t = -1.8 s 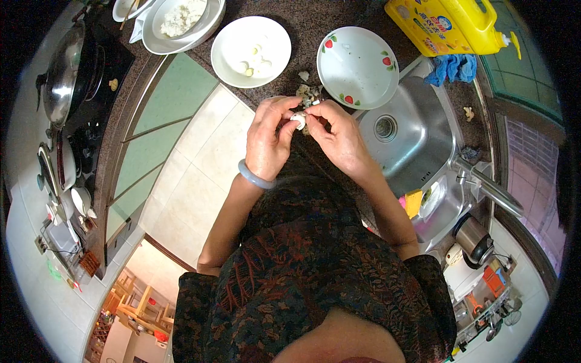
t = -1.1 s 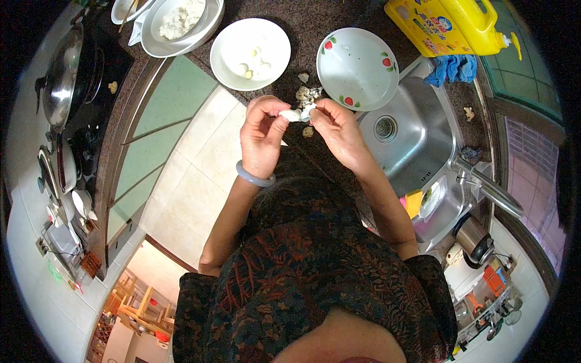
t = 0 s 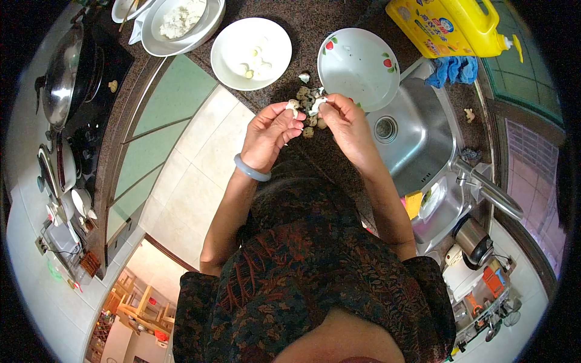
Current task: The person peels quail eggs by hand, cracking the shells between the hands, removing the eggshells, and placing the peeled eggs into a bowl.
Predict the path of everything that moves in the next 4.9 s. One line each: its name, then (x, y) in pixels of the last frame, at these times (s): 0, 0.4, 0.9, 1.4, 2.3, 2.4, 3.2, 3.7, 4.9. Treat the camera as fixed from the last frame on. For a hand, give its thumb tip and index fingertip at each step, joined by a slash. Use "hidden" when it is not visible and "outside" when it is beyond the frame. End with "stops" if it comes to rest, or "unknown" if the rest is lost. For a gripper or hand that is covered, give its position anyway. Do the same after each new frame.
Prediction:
quail egg: (292, 107) (287, 107) (295, 112) (295, 113) (248, 53) (248, 53) hidden hidden hidden
quail egg: hidden hidden hidden hidden (322, 122) (322, 122) (335, 120) (327, 134) (305, 120)
left hand: (287, 112)/(296, 106) (278, 109)/(291, 104) (293, 114)/(293, 105) (288, 113)/(292, 107) (249, 57)/(246, 48) (250, 58)/(247, 49) (308, 127)/(308, 114) (311, 123)/(308, 112) (308, 128)/(303, 112)
right hand: (319, 106)/(319, 110) (314, 104)/(318, 95) (302, 111)/(304, 102) (307, 107)/(308, 100) (323, 131)/(327, 120) (323, 131)/(327, 120) (329, 125)/(340, 116) (325, 138)/(333, 129) (314, 123)/(319, 116)

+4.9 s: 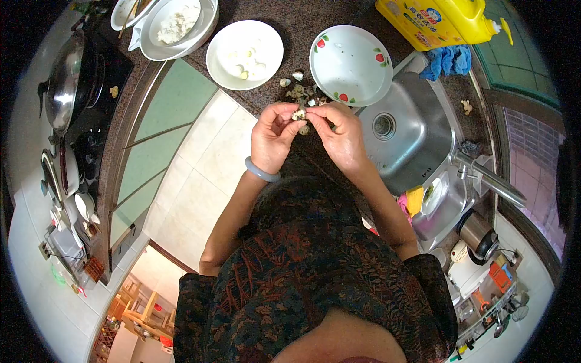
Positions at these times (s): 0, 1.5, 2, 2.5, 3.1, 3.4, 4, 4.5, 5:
quail egg: (299, 115) (296, 122) hidden hidden (330, 120) (307, 117) (304, 120) (302, 119) (298, 117)
left hand: (302, 123)/(297, 107) (295, 125)/(296, 106) (301, 124)/(288, 95) (307, 119)/(306, 94) (331, 133)/(328, 106) (312, 127)/(306, 104) (308, 128)/(305, 111) (306, 127)/(303, 110) (302, 126)/(299, 106)
right hand: (307, 118)/(312, 110) (299, 123)/(299, 103) (298, 127)/(296, 115) (323, 121)/(308, 107) (362, 97)/(334, 79) (327, 112)/(324, 98) (314, 123)/(311, 115) (313, 123)/(312, 112) (310, 120)/(311, 111)

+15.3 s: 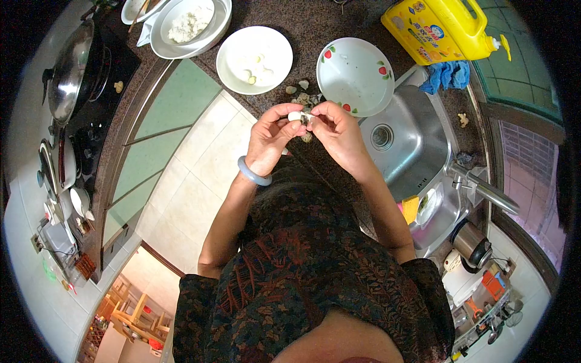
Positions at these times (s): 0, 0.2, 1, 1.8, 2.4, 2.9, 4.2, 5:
quail egg: (295, 116) (297, 117) (297, 118) (283, 109) (275, 79) (302, 93) hidden hidden
left hand: (297, 123)/(300, 107) (299, 126)/(299, 108) (302, 126)/(301, 111) (270, 106)/(285, 105) (261, 76)/(275, 80) (289, 91)/(300, 90) (332, 73)/(335, 64) (332, 123)/(318, 107)
right hand: (309, 122)/(310, 115) (307, 122)/(311, 112) (306, 124)/(310, 114) (311, 113)/(311, 114) (319, 107)/(321, 104) (314, 103)/(328, 95) (352, 81)/(363, 66) (360, 94)/(366, 81)

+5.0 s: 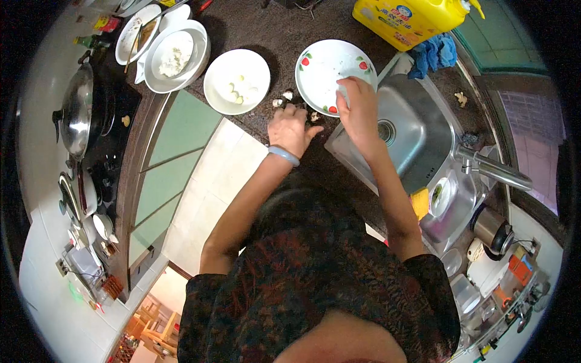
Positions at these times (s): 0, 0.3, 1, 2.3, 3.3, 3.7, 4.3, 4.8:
quail egg: hidden hidden (300, 126) (289, 132) stops
left hand: (319, 128)/(303, 114) (314, 121)/(306, 111) (295, 136)/(294, 120) (289, 141)/(283, 125) (286, 141)/(280, 126) (278, 138)/(278, 120) (287, 140)/(281, 123) (286, 140)/(281, 125)
right hand: (338, 94)/(341, 80) (333, 108)/(333, 95) (303, 132)/(303, 116) (299, 129)/(299, 122) (292, 135)/(296, 127) (297, 129)/(298, 124) (294, 133)/(293, 122) (293, 133)/(292, 122)

